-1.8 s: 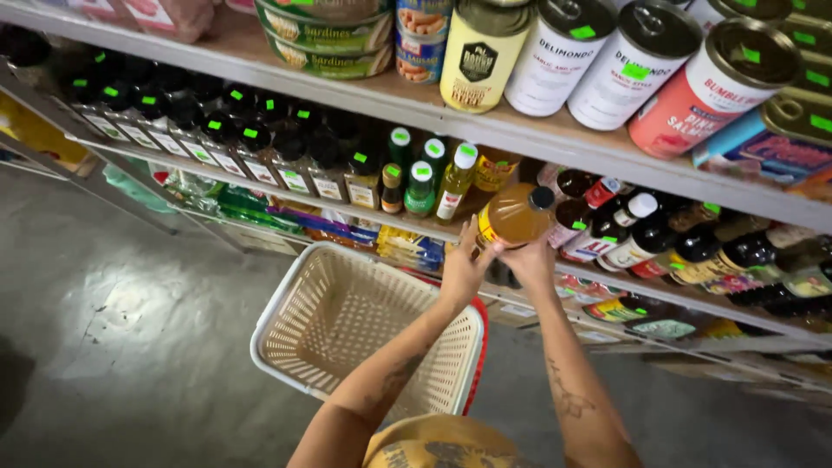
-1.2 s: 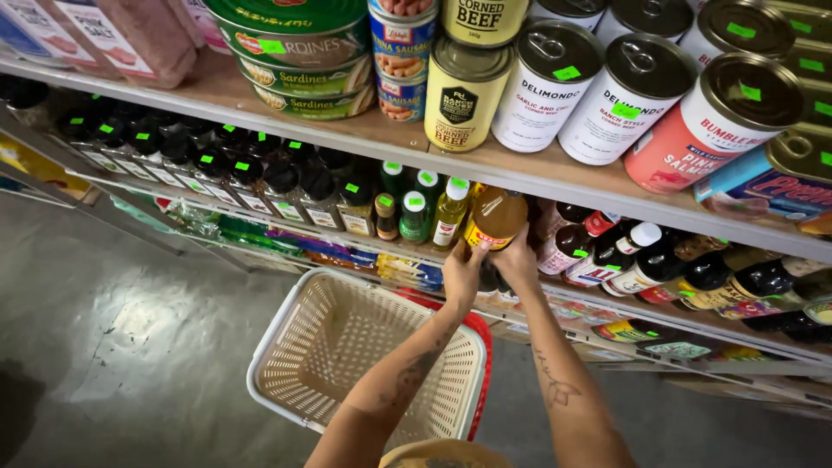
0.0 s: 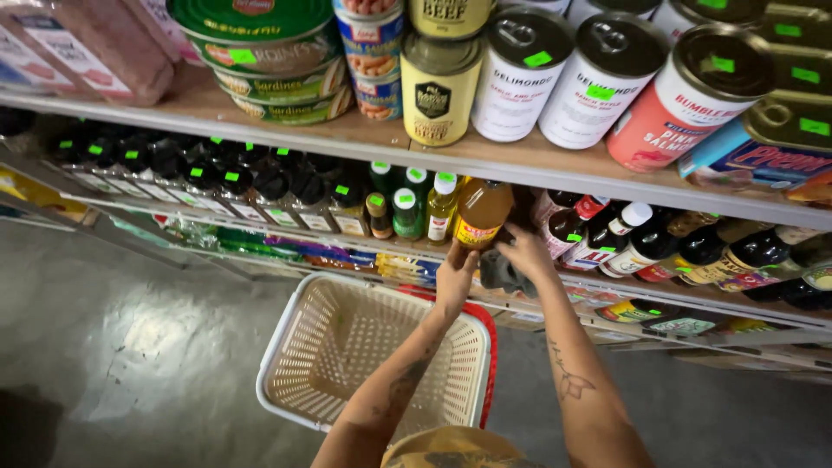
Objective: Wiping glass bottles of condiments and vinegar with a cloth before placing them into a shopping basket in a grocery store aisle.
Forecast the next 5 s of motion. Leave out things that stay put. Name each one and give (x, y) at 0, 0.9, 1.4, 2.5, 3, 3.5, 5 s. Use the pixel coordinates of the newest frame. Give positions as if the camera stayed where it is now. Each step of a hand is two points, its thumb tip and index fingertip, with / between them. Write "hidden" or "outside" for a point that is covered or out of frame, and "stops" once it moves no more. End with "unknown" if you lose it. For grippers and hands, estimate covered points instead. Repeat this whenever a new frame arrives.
gray cloth: (502, 273) (502, 268) (541, 245) (452, 409) (479, 418) (470, 411) (536, 224)
red-capped glass bottle with pink label: (564, 230) (564, 230) (579, 219) (445, 374) (431, 394) (426, 386) hidden
left hand: (474, 251)/(455, 239) (480, 253)/(453, 232) (530, 277)/(513, 235) (423, 342)/(447, 358) (453, 389)/(445, 392) (434, 385)/(434, 391) (531, 210)/(554, 213)
right hand: (497, 247)/(505, 229) (488, 238)/(502, 209) (563, 229)/(605, 217) (443, 382)/(451, 358) (436, 411)/(442, 411) (432, 398)/(432, 395) (553, 215)/(571, 199)

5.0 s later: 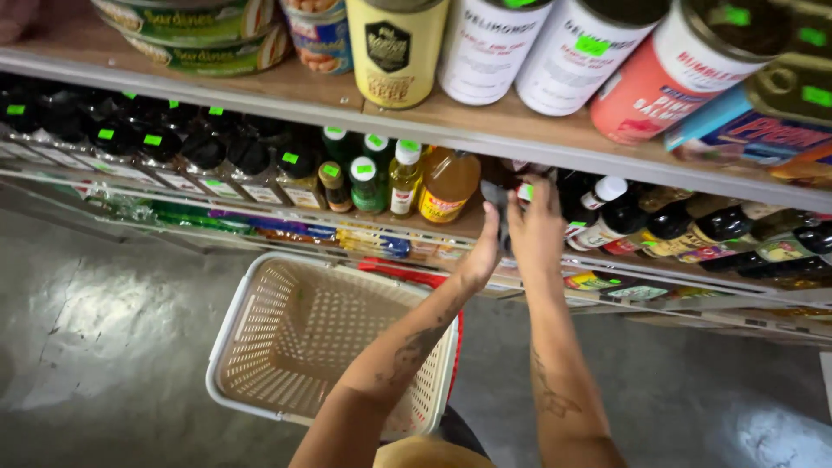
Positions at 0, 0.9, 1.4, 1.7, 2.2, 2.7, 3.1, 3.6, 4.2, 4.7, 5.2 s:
gray cloth: (495, 205) (400, 361) (403, 356) (401, 366) (490, 205) (482, 170) (485, 219) (366, 356) hidden hidden (372, 402)
red-capped glass bottle with pink label: (523, 192) (395, 335) (390, 324) (387, 337) hidden hidden hidden hidden (350, 342) stops
red-capped glass bottle with pink label: hidden hidden hidden hidden (504, 166) (508, 183) (512, 199) (371, 331) (359, 360) (363, 373) hidden
left hand: (490, 192)/(514, 193) (379, 311)/(404, 321) (397, 316)/(407, 323) (404, 334)/(417, 330) (472, 160)/(490, 175) (476, 127)/(484, 142) (474, 189)/(487, 202) (352, 328)/(369, 313) (352, 351)/(352, 354) (352, 367)/(356, 372) (371, 395)/(367, 373)
right hand: (513, 196)/(531, 179) (400, 341)/(400, 328) (392, 340)/(395, 330) (401, 340)/(407, 331) (498, 178)/(518, 163) (492, 126)/(509, 119) (496, 206)/(515, 190) (366, 347)/(374, 329) (346, 368)/(352, 348) (365, 382)/(366, 364) (361, 364)/(370, 356)

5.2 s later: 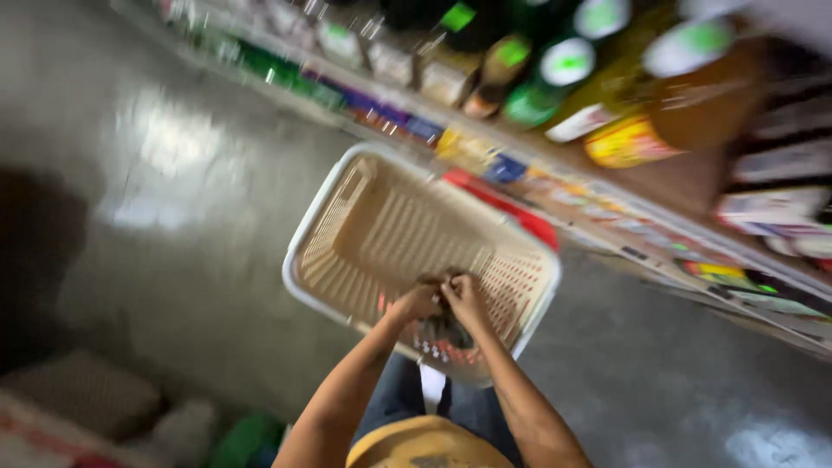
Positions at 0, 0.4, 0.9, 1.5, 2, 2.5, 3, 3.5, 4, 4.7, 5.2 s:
gray cloth: (450, 325) (671, 187) hidden hidden (684, 133) (491, 283) (504, 294) (521, 309) (641, 261) (744, 286) (687, 270)
red-capped glass bottle with pink label: hidden hidden hidden hidden hidden (468, 303) (424, 289) (462, 288) (548, 288) (615, 324) (650, 352)
left hand: (445, 316)/(442, 292) (615, 223)/(640, 171) (627, 190)/(634, 164) (627, 188)/(647, 152) (614, 197)/(656, 157) (475, 280)/(479, 259) (437, 288)/(433, 279) (465, 312)/(458, 265) (542, 257)/(548, 248) (615, 280)/(596, 278) (637, 279)/(629, 273)
right hand: (446, 286)/(455, 280) (666, 199)/(703, 180) (615, 122)/(609, 128) (619, 138)/(613, 137) (650, 187)/(637, 178) (493, 280)/(494, 258) (457, 285)/(465, 284) (505, 298)/(506, 274) (679, 264)/(717, 234) (725, 334)/(779, 267) (695, 318)/(722, 275)

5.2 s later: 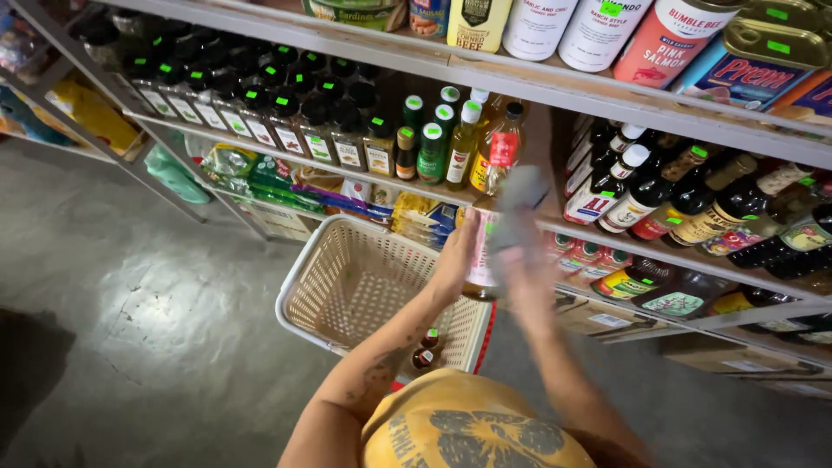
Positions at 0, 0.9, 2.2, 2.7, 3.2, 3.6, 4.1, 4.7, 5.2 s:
gray cloth: (517, 214) (523, 226) (519, 240) (522, 244) (511, 229) (498, 277) (490, 249) (510, 215) (516, 249)
red-capped glass bottle with pink label: (486, 241) (498, 259) (479, 213) (488, 257) (484, 218) (482, 224) (469, 201) (488, 226) (481, 260)
left hand: (475, 209)/(495, 232) (488, 222)/(505, 256) (448, 195)/(486, 205) (494, 197)/(497, 214) (464, 180)/(480, 186) (476, 217)/(473, 186) (475, 205)/(468, 184) (461, 210)/(467, 196) (482, 216)/(486, 248)
right hand: (531, 243)/(539, 215) (544, 193)/(538, 199) (500, 259)/(514, 238) (506, 205)/(520, 204) (489, 229)/(513, 216) (518, 223)/(504, 216) (498, 225)/(493, 220) (488, 209)/(501, 199) (506, 228)/(521, 211)

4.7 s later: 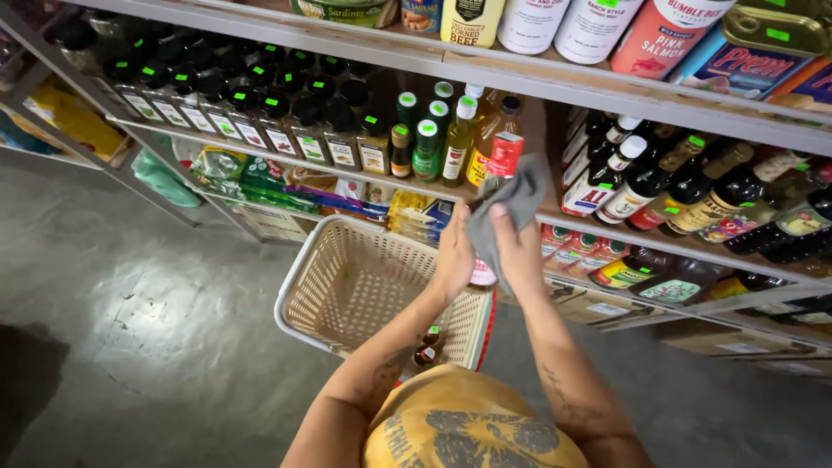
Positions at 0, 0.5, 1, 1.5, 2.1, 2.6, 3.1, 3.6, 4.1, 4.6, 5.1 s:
gray cloth: (510, 214) (516, 248) (493, 234) (489, 284) (519, 219) (527, 222) (519, 218) (513, 229) (514, 227) (457, 292) (432, 320)
red-capped glass bottle with pink label: (489, 227) (483, 261) (478, 218) (473, 233) (542, 183) (528, 150) (521, 144) (515, 152) (514, 154) (545, 133) (545, 133)
left hand: (460, 212)/(465, 197) (482, 217)/(487, 248) (462, 202)/(451, 192) (460, 213)/(457, 193) (533, 206)/(515, 182) (535, 180)/(512, 161) (530, 170)/(508, 161) (532, 162)/(506, 154) (533, 163)/(506, 156) (461, 274)/(462, 264) (434, 329)/(428, 332)
right hand: (488, 210)/(500, 198) (506, 228)/(520, 209) (484, 237)/(502, 212) (492, 272)/(501, 242) (519, 214)/(553, 188) (514, 182)/(538, 158) (523, 186)/(533, 168) (521, 181)/(522, 176) (521, 173)/(520, 169) (459, 280)/(466, 273) (429, 322)/(435, 320)

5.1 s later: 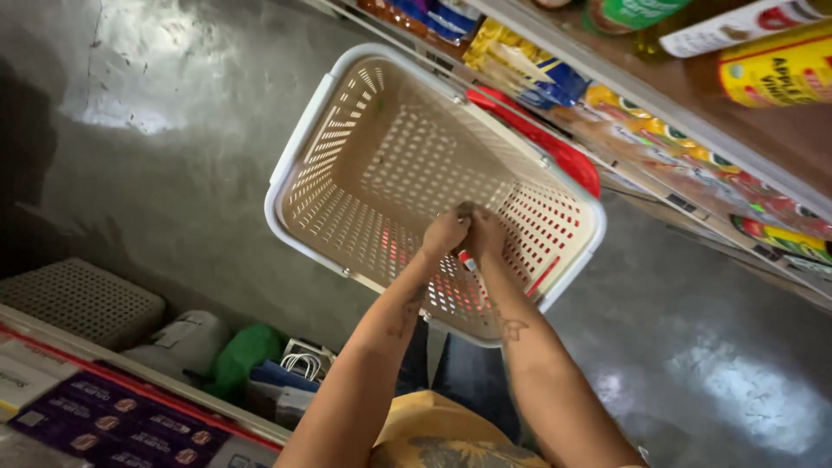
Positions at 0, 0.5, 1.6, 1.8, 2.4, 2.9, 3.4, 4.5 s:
gray cloth: (468, 216) (520, 241) (745, 251) (779, 226) (679, 271) (725, 290) (623, 301) (602, 257)
red-capped glass bottle with pink label: (464, 224) (485, 225) (669, 280) (655, 292) (662, 296) (731, 330) (717, 273) (635, 211)
left hand: (467, 223)/(458, 220) (473, 257)/(483, 191) (660, 318)/(662, 235) (679, 286)/(653, 240) (632, 229)/(617, 202) (715, 276)/(699, 254) (728, 272)/(738, 186) (642, 177)/(667, 133)
right hand: (464, 219)/(471, 215) (525, 247)/(528, 216) (732, 215)/(759, 200) outside/(827, 181) (693, 259)/(685, 261) outside (736, 254)/(722, 227) (627, 223)/(650, 189)

